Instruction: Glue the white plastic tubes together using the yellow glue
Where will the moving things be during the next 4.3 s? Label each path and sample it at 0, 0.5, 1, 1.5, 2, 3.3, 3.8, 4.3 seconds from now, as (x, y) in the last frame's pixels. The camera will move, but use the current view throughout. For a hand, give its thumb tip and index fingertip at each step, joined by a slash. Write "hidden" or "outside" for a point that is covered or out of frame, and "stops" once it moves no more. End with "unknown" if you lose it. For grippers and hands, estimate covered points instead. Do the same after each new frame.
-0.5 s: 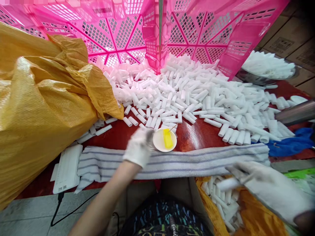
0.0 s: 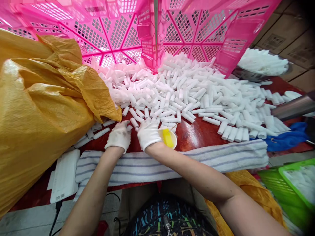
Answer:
white plastic tube: (128, 128) (130, 135) (146, 135) (146, 136) (163, 149) (197, 172) hidden hidden
white plastic tube: hidden (157, 122) (169, 137) (171, 141) (180, 146) (208, 171) hidden hidden
white plastic tube: hidden hidden hidden hidden hidden hidden (145, 121) (147, 135)
white plastic tube: hidden hidden hidden hidden hidden hidden (206, 120) (179, 142)
left hand: (129, 130)/(127, 122) (134, 134)/(131, 130) (147, 135)/(146, 131) (149, 137)/(147, 132) (168, 151)/(163, 145) (199, 162)/(197, 173) (149, 122)/(146, 119) (149, 138)/(144, 135)
right hand: (141, 129)/(138, 124) (168, 128)/(163, 124) (174, 139)/(173, 137) (175, 143)/(173, 137) (186, 140)/(182, 141) (212, 160)/(208, 167) (209, 121)/(209, 123) (186, 141)/(178, 136)

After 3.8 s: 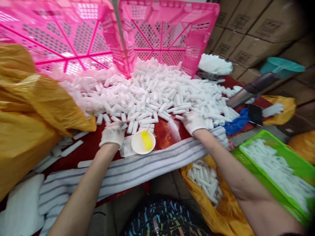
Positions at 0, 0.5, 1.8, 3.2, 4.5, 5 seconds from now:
white plastic tube: (123, 127) (126, 140) (138, 151) hidden hidden hidden
white plastic tube: (180, 117) (156, 142) (155, 145) hidden hidden hidden
white plastic tube: hidden hidden hidden (150, 143) (154, 160) hidden
white plastic tube: (85, 164) (85, 164) (85, 164) (85, 164) (85, 164) (99, 156)
left hand: (127, 127)/(124, 124) (128, 143)/(123, 141) (145, 152)/(136, 151) unknown
right hand: (182, 118)/(183, 119) (161, 139)/(155, 136) (160, 141)/(158, 140) (153, 143)/(154, 141) (154, 156)/(161, 161) (211, 144)/(213, 142)

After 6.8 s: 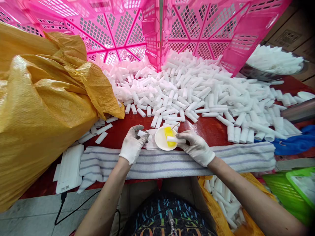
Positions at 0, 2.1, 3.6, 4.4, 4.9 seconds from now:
white plastic tube: hidden (137, 132) (144, 135) (171, 164) hidden
white plastic tube: hidden hidden (173, 141) (180, 165) hidden
left hand: (148, 133)/(143, 128) (137, 134)/(138, 127) (147, 135)/(141, 131) (177, 147)/(176, 167) (158, 126)/(156, 123)

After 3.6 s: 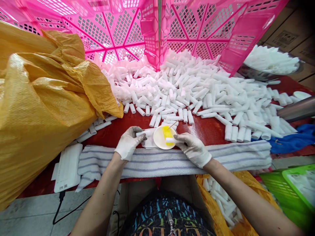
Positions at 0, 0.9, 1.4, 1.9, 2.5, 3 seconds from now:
white plastic tube: (143, 134) (170, 162) hidden hidden hidden hidden
white plastic tube: (172, 140) (178, 163) hidden hidden hidden hidden
left hand: (146, 134)/(140, 130) (175, 146)/(174, 166) (157, 125)/(155, 123) (146, 126)/(146, 121) (135, 116)/(138, 114) (139, 111)/(142, 111)
right hand: (175, 143)/(175, 140) (180, 157)/(186, 164) unknown

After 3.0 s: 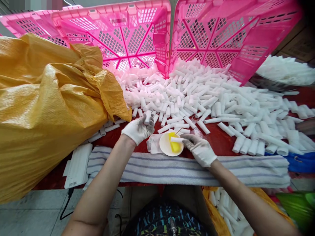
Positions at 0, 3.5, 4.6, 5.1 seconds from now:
thin glue stirring stick: (179, 131) hidden (177, 139) (179, 141)
left hand: (148, 116)/(150, 117) (174, 160)/(162, 134) (175, 158)/(164, 136) (175, 158)/(164, 135)

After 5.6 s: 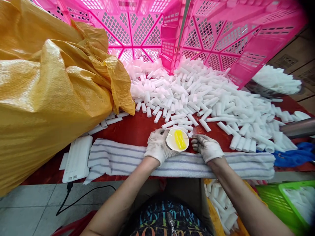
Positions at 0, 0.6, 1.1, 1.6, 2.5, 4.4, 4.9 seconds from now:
thin glue stirring stick: (188, 138) (193, 142) (184, 129) stops
white plastic tube: hidden hidden hidden hidden (147, 122) (194, 156) hidden
white plastic tube: hidden hidden hidden (195, 124) (187, 139) (207, 158) hidden
left hand: (182, 152)/(171, 131) (182, 152)/(171, 130) (177, 149)/(168, 131) (166, 117)/(160, 112) (148, 125)/(146, 117) (192, 146)/(189, 157) (190, 143)/(184, 139)
right hand: (195, 135)/(195, 137) (204, 136)/(201, 137) (193, 123)/(188, 122) (196, 125)/(197, 125) (190, 141)/(188, 133) (204, 154)/(204, 159) unknown

